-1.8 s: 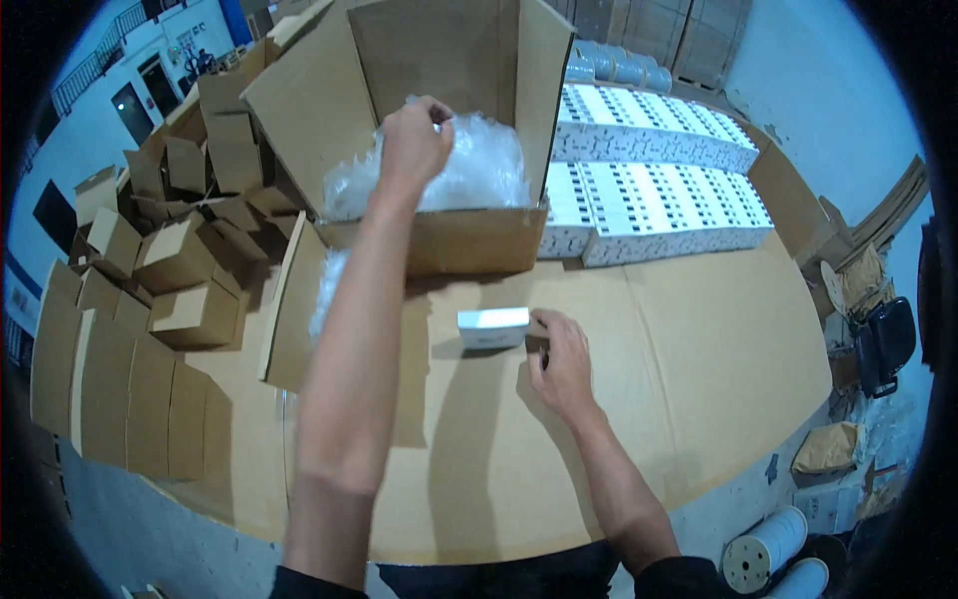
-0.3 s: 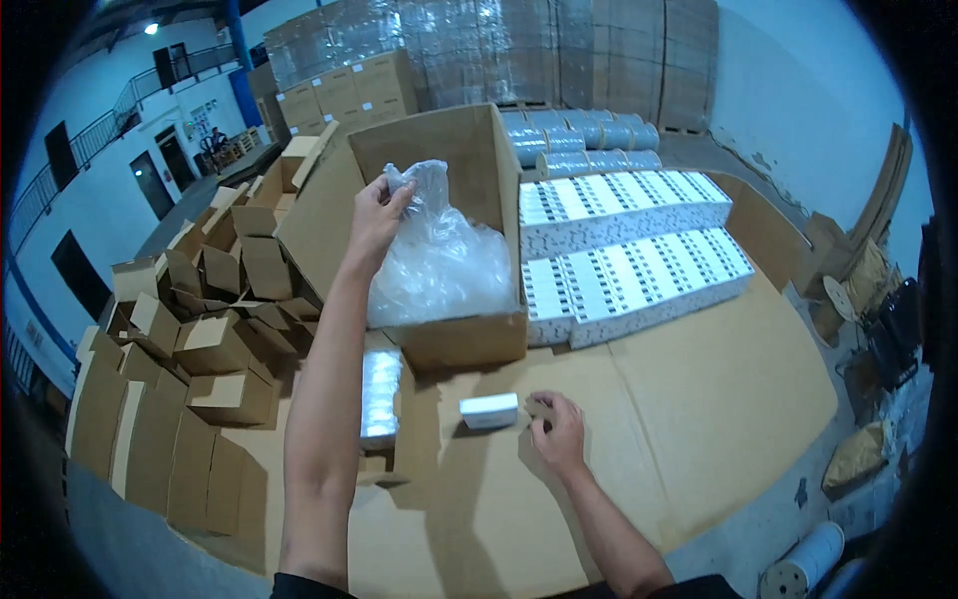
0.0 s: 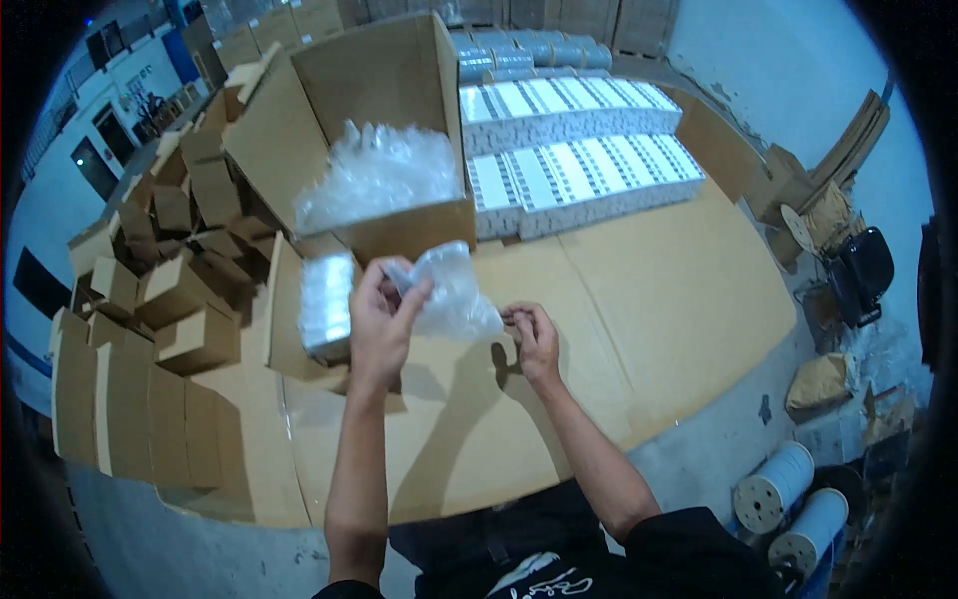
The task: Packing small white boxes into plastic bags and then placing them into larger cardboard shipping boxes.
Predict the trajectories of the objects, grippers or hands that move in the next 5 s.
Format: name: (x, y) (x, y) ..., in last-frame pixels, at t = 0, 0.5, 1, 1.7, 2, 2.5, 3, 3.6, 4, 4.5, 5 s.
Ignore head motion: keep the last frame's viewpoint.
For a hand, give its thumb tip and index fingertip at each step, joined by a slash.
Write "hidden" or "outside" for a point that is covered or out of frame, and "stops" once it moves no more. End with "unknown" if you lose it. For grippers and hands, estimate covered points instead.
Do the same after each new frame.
clear plastic bag: (449, 294) (471, 403) (461, 396) (457, 408) (455, 406) (472, 397) (458, 407) (468, 402) (463, 410) (462, 413) (464, 401)
left hand: (427, 281)/(414, 268) (439, 382)/(444, 387) (416, 378)/(421, 381) (419, 377)/(427, 385) (409, 376)/(417, 381) (441, 412)/(445, 393) (428, 383)/(440, 385) (460, 408)/(445, 391) (460, 406)/(445, 389) (455, 402)/(441, 386) (477, 421)/(442, 386)
right hand: (517, 314)/(513, 309) (492, 369)/(489, 373) (496, 393)/(497, 376) (475, 360)/(482, 368) (474, 370)/(478, 383) (495, 358)/(489, 374) (475, 380)/(477, 378) (503, 337)/(500, 331) (468, 381)/(463, 370) (463, 395)/(461, 384) (445, 375)/(450, 375)

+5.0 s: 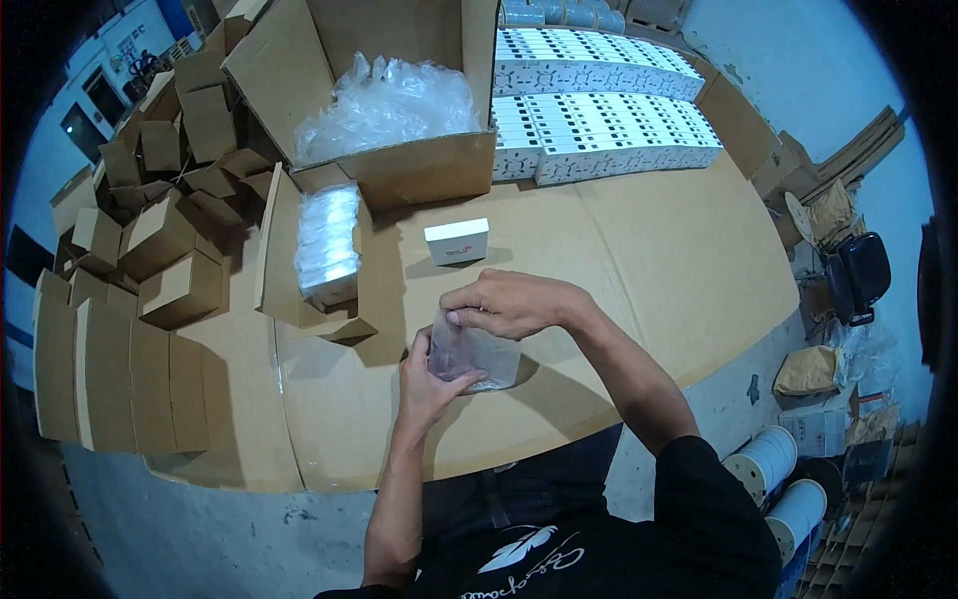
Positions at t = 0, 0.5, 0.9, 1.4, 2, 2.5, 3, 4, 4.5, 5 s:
small white box with logo: (457, 243) (457, 243) (457, 243) (462, 240) (461, 243) (465, 265) (457, 284) (461, 306) (459, 304) (450, 299)
clear plastic bag: (473, 350) (468, 341) (459, 322) (453, 316) (454, 318) (459, 321) (459, 325) (463, 318) (458, 304) (448, 290)
left hand: (485, 372)/(447, 333) (477, 369)/(442, 331) (475, 355)/(436, 323) (472, 345)/(431, 315) (472, 345)/(431, 315) (472, 347)/(431, 317) (458, 333)/(430, 311) (427, 291)/(433, 280) (414, 288)/(430, 271) (388, 284)/(404, 260)
right hand: (457, 320)/(461, 321) (451, 317)/(445, 309) (501, 226)/(497, 203) (488, 245)/(480, 213) (497, 245)/(508, 227) (496, 258)/(506, 240) (480, 262)/(483, 251) (489, 268)/(474, 266) (495, 259)/(470, 261) (469, 304)/(481, 246)

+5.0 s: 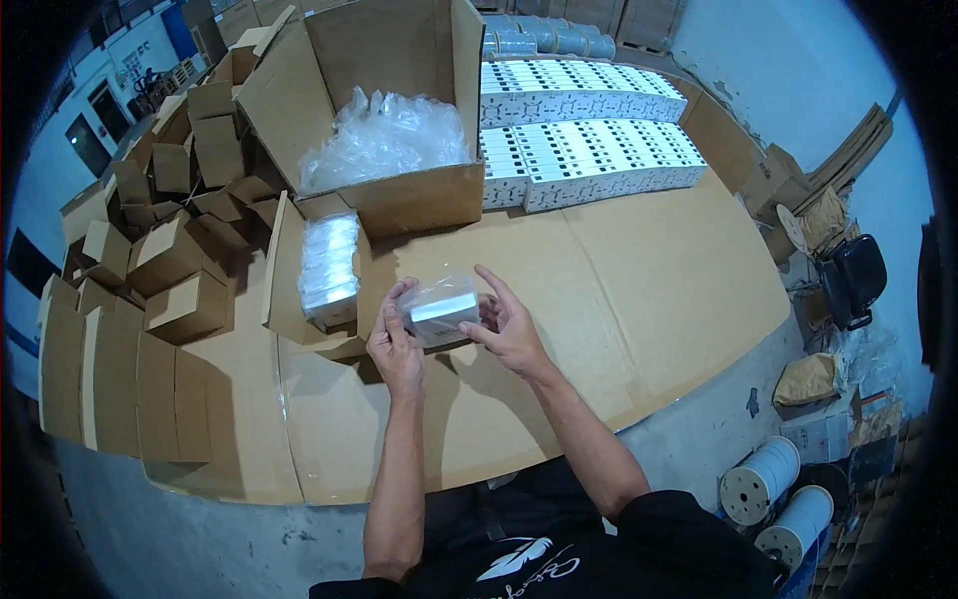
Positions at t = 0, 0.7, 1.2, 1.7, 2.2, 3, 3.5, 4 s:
small white box with logo: (445, 319) (451, 323) (452, 325) (454, 324) (461, 322) (414, 272) (327, 302) (329, 318)
clear plastic bag: (443, 311) (451, 323) (449, 322) (448, 323) (458, 322) (410, 272) (325, 302) (328, 317)
left hand: (386, 305)/(402, 283) (438, 323)/(436, 314) (426, 312)/(416, 323) (426, 310)/(411, 317) (454, 330)/(447, 307) (469, 404)/(438, 363) stops
right hand: (462, 324)/(474, 270) (470, 318)/(464, 307) (469, 307)/(479, 305) (471, 319)/(464, 306) (476, 317)/(467, 301) (455, 279)/(448, 260) (370, 292)/(360, 273) (354, 307)/(354, 297)

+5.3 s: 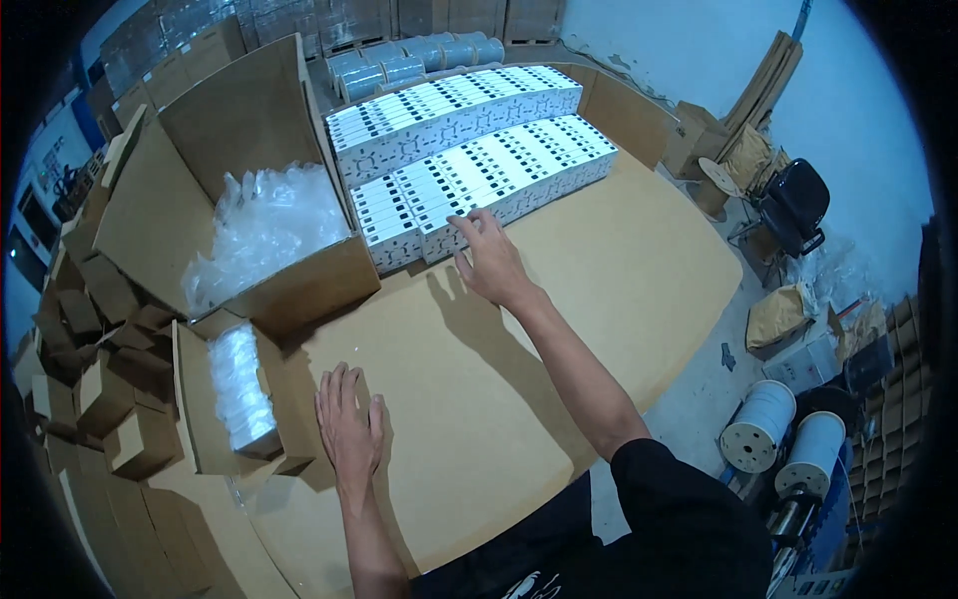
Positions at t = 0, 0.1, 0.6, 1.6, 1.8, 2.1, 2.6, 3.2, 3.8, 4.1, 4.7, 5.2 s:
small white box with logo: (443, 241) (442, 242) (452, 249) (360, 366) (354, 352) (361, 355) stops
clear plastic bag: hidden hidden hidden hidden hidden hidden hidden hidden hidden (222, 184) (312, 333) (382, 409)
left hand: (375, 400)/(357, 371) (375, 401)/(356, 373) (373, 400)/(355, 371) (331, 383)/(336, 369) (345, 381)/(328, 361) (349, 380)/(331, 361) (354, 387)/(331, 360) (274, 218)/(268, 209) (244, 180)/(226, 187) (218, 169)/(208, 171) (318, 372)/(296, 361) (395, 426)/(384, 415)
right hand: (461, 255)/(458, 231) (460, 246)/(457, 224) (469, 252)/(458, 233) (388, 378)/(374, 364) (392, 364)/(388, 354) (398, 357)/(400, 335) (411, 365)/(402, 332) (422, 373)/(409, 337) (420, 377)/(410, 348) (419, 376)/(409, 347) (423, 380)/(424, 368) (402, 420)/(407, 408)

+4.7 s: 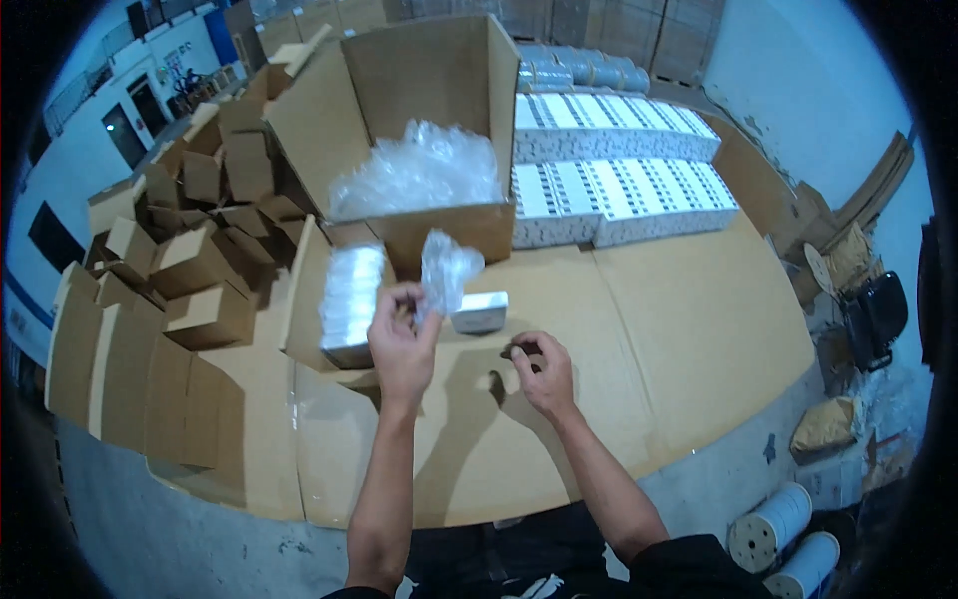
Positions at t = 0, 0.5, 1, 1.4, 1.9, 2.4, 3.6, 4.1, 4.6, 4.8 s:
clear plastic bag: (446, 273) (474, 366) (462, 371) (493, 387) (485, 395) (470, 389) (481, 397) (487, 387) (482, 381) (475, 380)
left hand: (437, 308)/(421, 292) (481, 385)/(474, 372) (430, 369)/(440, 377) (458, 373)/(457, 377) (458, 371)/(454, 369) (440, 369)/(423, 364) (441, 370)/(427, 367) (488, 399)/(470, 371) (486, 393)/(471, 371) (484, 392)/(466, 370)
right hand: (518, 354)/(522, 344) (488, 381)/(496, 373) (496, 374)/(500, 377) (509, 353)/(508, 344) (487, 393)/(483, 371) (498, 411)/(491, 373) (502, 371)/(499, 362) (523, 349)/(516, 355) (504, 360)/(503, 347) (496, 376)/(492, 363)

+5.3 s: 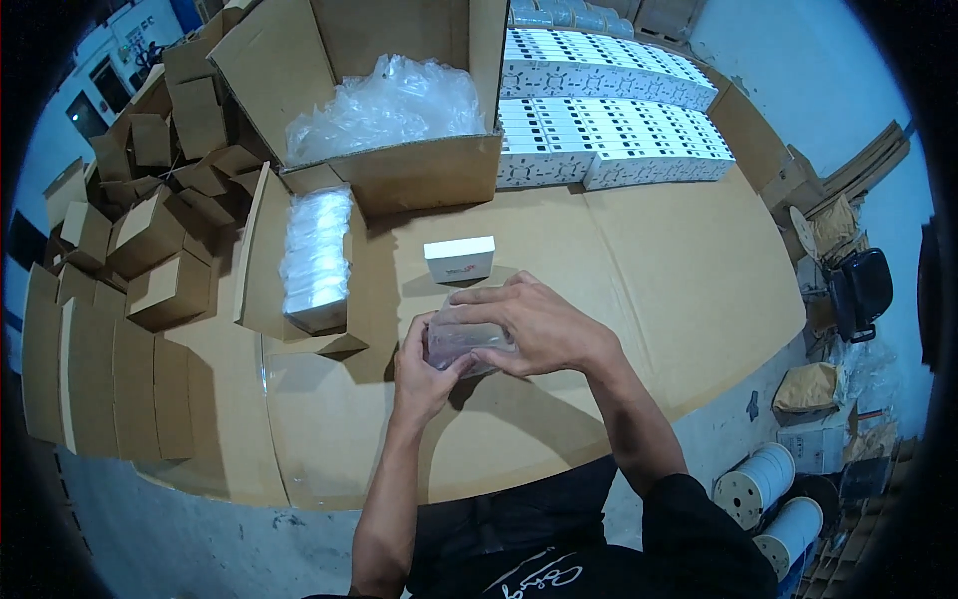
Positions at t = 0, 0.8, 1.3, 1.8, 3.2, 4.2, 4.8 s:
small white box with logo: (460, 259) (460, 259) (494, 220) (478, 230) (490, 268) (463, 317) (454, 299)
clear plastic bag: (465, 338) (460, 321) (461, 322) (464, 322) (470, 330) (462, 359) (461, 326)
left hand: (471, 349)/(449, 321) (470, 351)/(444, 316) (469, 350)/(443, 314) (471, 351)/(444, 315) (471, 352)/(444, 315) (426, 313)/(438, 311) (409, 285)/(425, 276)
right hand: (479, 354)/(446, 316) (499, 270)/(491, 225) (517, 242)/(531, 225) (513, 249)/(523, 238) (519, 263)/(531, 251) (484, 292)/(487, 287) (474, 277)/(466, 282)

